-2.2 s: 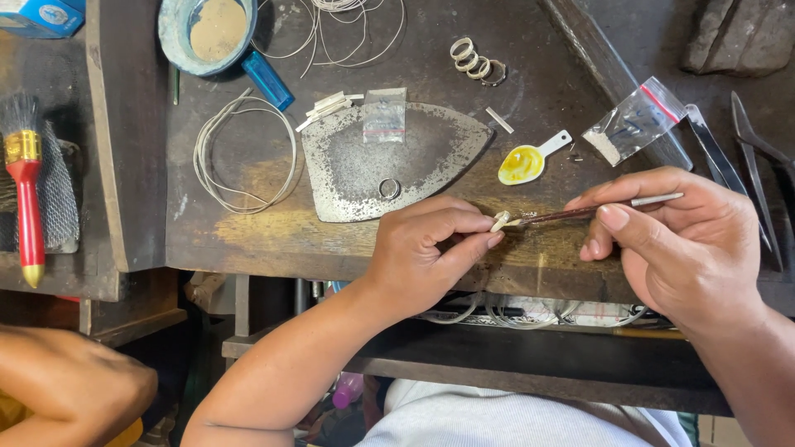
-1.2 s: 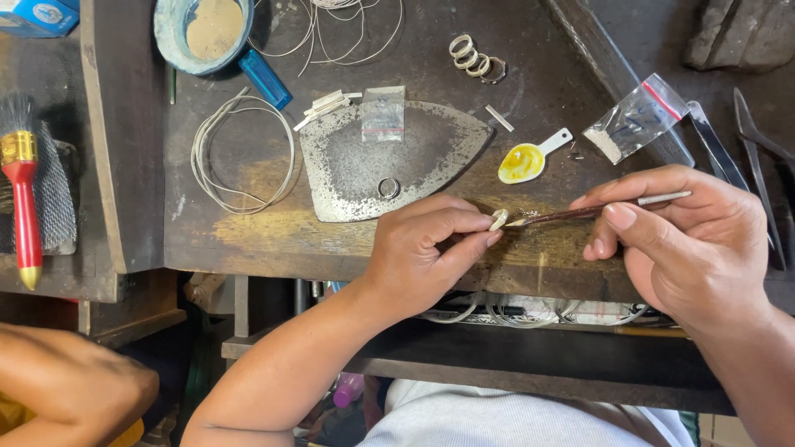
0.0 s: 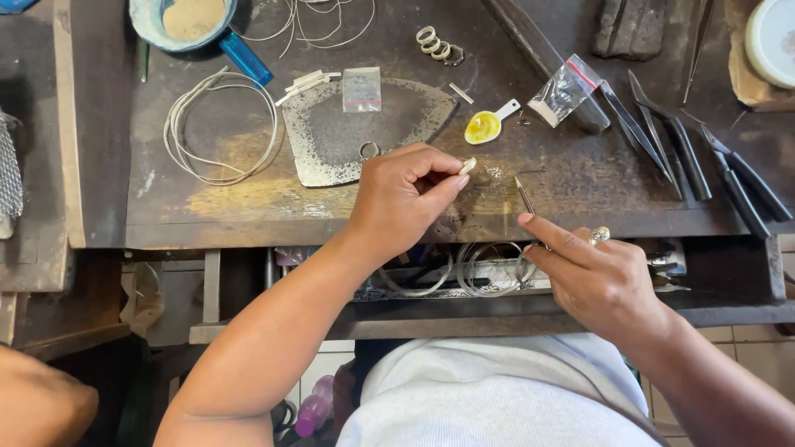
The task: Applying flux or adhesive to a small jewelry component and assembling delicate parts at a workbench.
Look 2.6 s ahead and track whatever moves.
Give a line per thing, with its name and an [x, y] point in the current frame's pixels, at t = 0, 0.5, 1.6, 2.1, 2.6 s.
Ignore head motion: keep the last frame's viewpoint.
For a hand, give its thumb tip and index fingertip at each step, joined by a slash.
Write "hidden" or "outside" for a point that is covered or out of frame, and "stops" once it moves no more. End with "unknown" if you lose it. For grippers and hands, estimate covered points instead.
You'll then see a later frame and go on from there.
pale silver ring: [467, 166] [478, 164] [506, 176] [501, 208] [510, 207]
thin brown brush with white end: [534, 217] [628, 211] [543, 198] [540, 198] [547, 199]
left hand: [463, 176]/[465, 181] [473, 182]/[469, 169] [505, 189]/[507, 160] unknown
right hand: [558, 238]/[530, 251] [656, 199]/[621, 207] [505, 191]/[501, 202] [499, 206]/[496, 219] [507, 206]/[499, 213]

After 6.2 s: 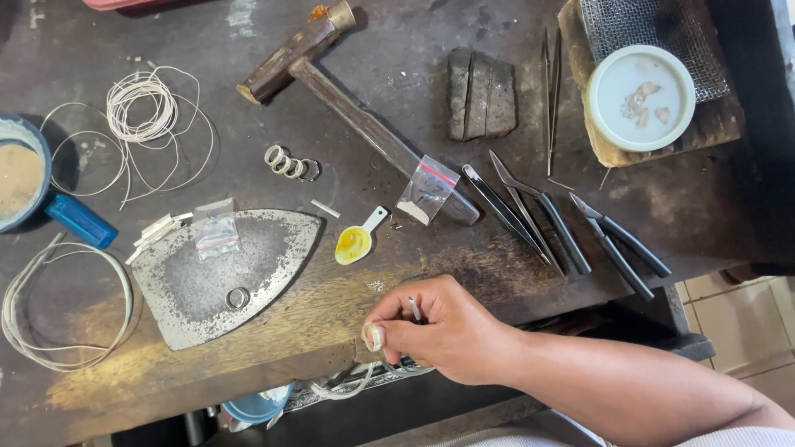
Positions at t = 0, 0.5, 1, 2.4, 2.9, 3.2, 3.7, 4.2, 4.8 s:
pale silver ring: [374, 337] [382, 336] [392, 330] [394, 331] [396, 336] stops
right hand: [371, 333]/[369, 343] [377, 333]/[378, 340] [386, 330]/[385, 338] [391, 329]/[387, 340] [390, 332]/[386, 345] [387, 335]/[387, 348] [382, 334]/[383, 350] [386, 335]/[383, 347] [388, 336]/[385, 348]

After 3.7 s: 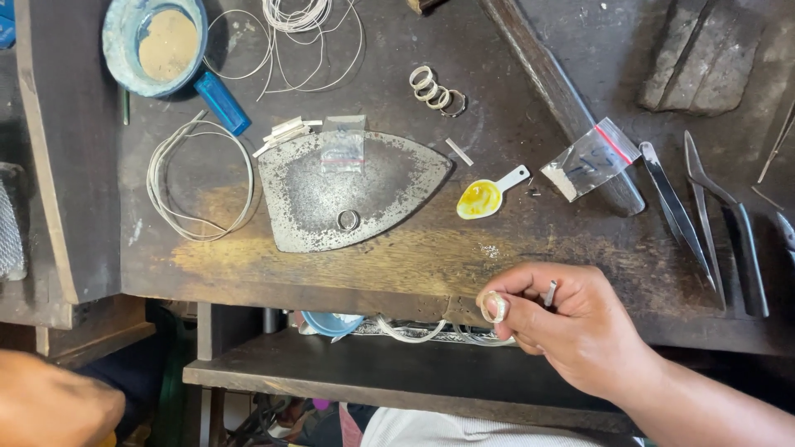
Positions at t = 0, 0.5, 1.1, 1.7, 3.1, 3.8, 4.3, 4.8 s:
pale silver ring: [494, 307] [496, 305] [496, 306] [494, 308] [465, 350] [454, 269] [448, 258] [448, 253]
thin brown brush with white end: [547, 305] [547, 302] [548, 304] [546, 306] [521, 363] [615, 227] [562, 200] [553, 202]
left hand: outside/[49, 425] outside [69, 425]/outside [77, 416]/outside [453, 351]/[451, 316] [450, 260]/[457, 249] [445, 249]/[449, 247] [445, 244]/[445, 245]
right hand: [491, 298]/[486, 315] [492, 301]/[483, 311] [493, 303]/[484, 313] [494, 304]/[483, 307] [457, 341]/[442, 330] [647, 225]/[588, 200] [554, 187]/[554, 194] [545, 192]/[544, 192]

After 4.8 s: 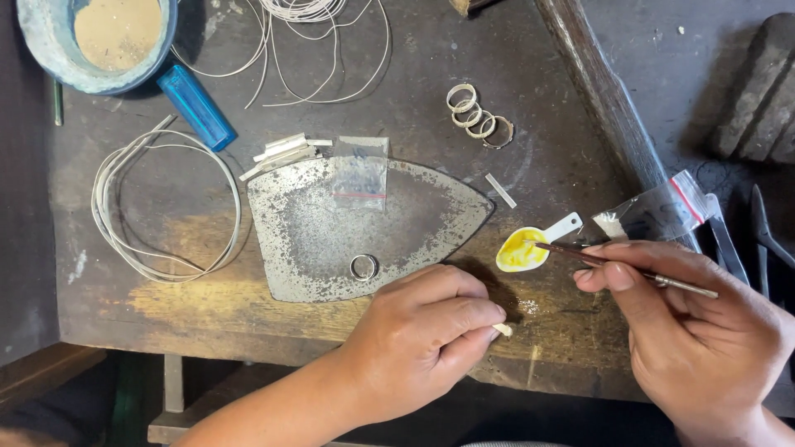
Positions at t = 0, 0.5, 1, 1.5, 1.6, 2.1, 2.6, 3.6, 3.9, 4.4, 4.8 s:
pale silver ring: [502, 329] [506, 331] [505, 350] [507, 351] [506, 352] [507, 353] [505, 351] [510, 334] stops
thin brown brush with white end: [621, 268] [641, 270] [634, 332] [610, 327] [609, 324] [608, 327] [627, 316] [625, 306] [625, 302] stops
left hand: [495, 316]/[499, 320] [502, 329]/[507, 327] [499, 338]/[516, 334] [499, 337]/[514, 340] [498, 337]/[515, 341] [498, 335]/[516, 341] [498, 336]/[515, 340] [506, 338]/[508, 335] stops
right hand: [612, 256]/[610, 255] [635, 266]/[629, 262] [647, 329]/[622, 316] [610, 322]/[601, 310] [606, 321]/[598, 309] [604, 324]/[593, 310] [633, 314]/[617, 303] [624, 293]/[619, 288] [621, 288]/[617, 283] [624, 291]/[619, 289] [626, 289]/[623, 292]

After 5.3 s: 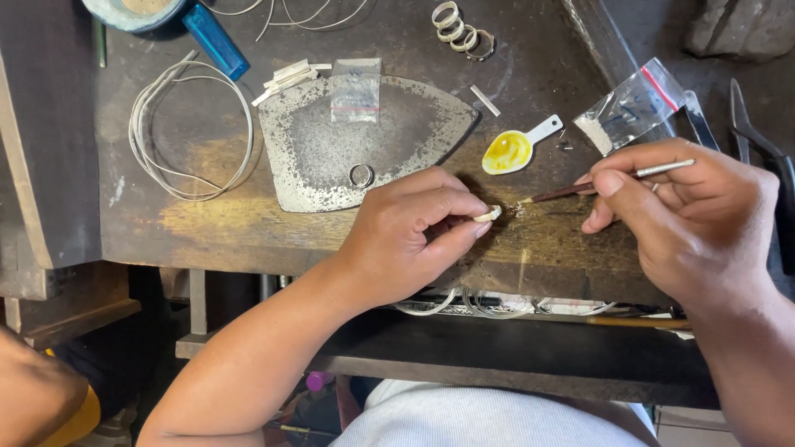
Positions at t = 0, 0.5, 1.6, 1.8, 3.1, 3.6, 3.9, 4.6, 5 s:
pale silver ring: [488, 215] [489, 217] [484, 233] [484, 235] [490, 219] stops
thin brown brush with white end: [602, 184] [598, 187] [578, 202] [578, 204] [591, 199] stops
left hand: [486, 222]/[487, 216] [486, 223]/[487, 217] [477, 221]/[495, 215] [477, 222]/[495, 217] [496, 238]/[488, 235] stops
right hand: [596, 173]/[597, 175] [594, 173]/[595, 172] [582, 197]/[576, 197] [581, 201]/[573, 194] [601, 195]/[589, 190] stops

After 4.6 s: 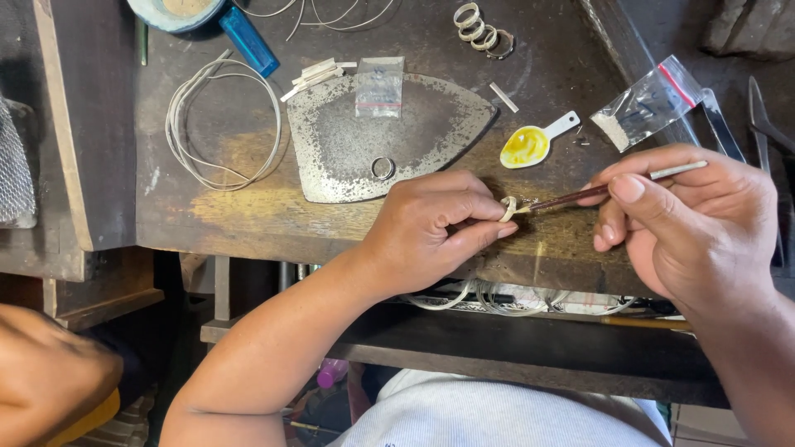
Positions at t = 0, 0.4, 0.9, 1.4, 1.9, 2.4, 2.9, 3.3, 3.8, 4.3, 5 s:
thin brown brush with white end: [609, 187] [608, 187] [624, 182] [603, 181] [614, 182] [605, 184] stops
left hand: [513, 226]/[507, 220] [513, 226]/[507, 220] [508, 219]/[505, 213] [506, 210]/[503, 201] [505, 214]/[504, 208] stops
right hand: [615, 180]/[607, 183] [616, 181]/[608, 184] [626, 169]/[618, 176] [601, 170]/[602, 172] [622, 175]/[608, 181] [609, 178]/[598, 179] stops

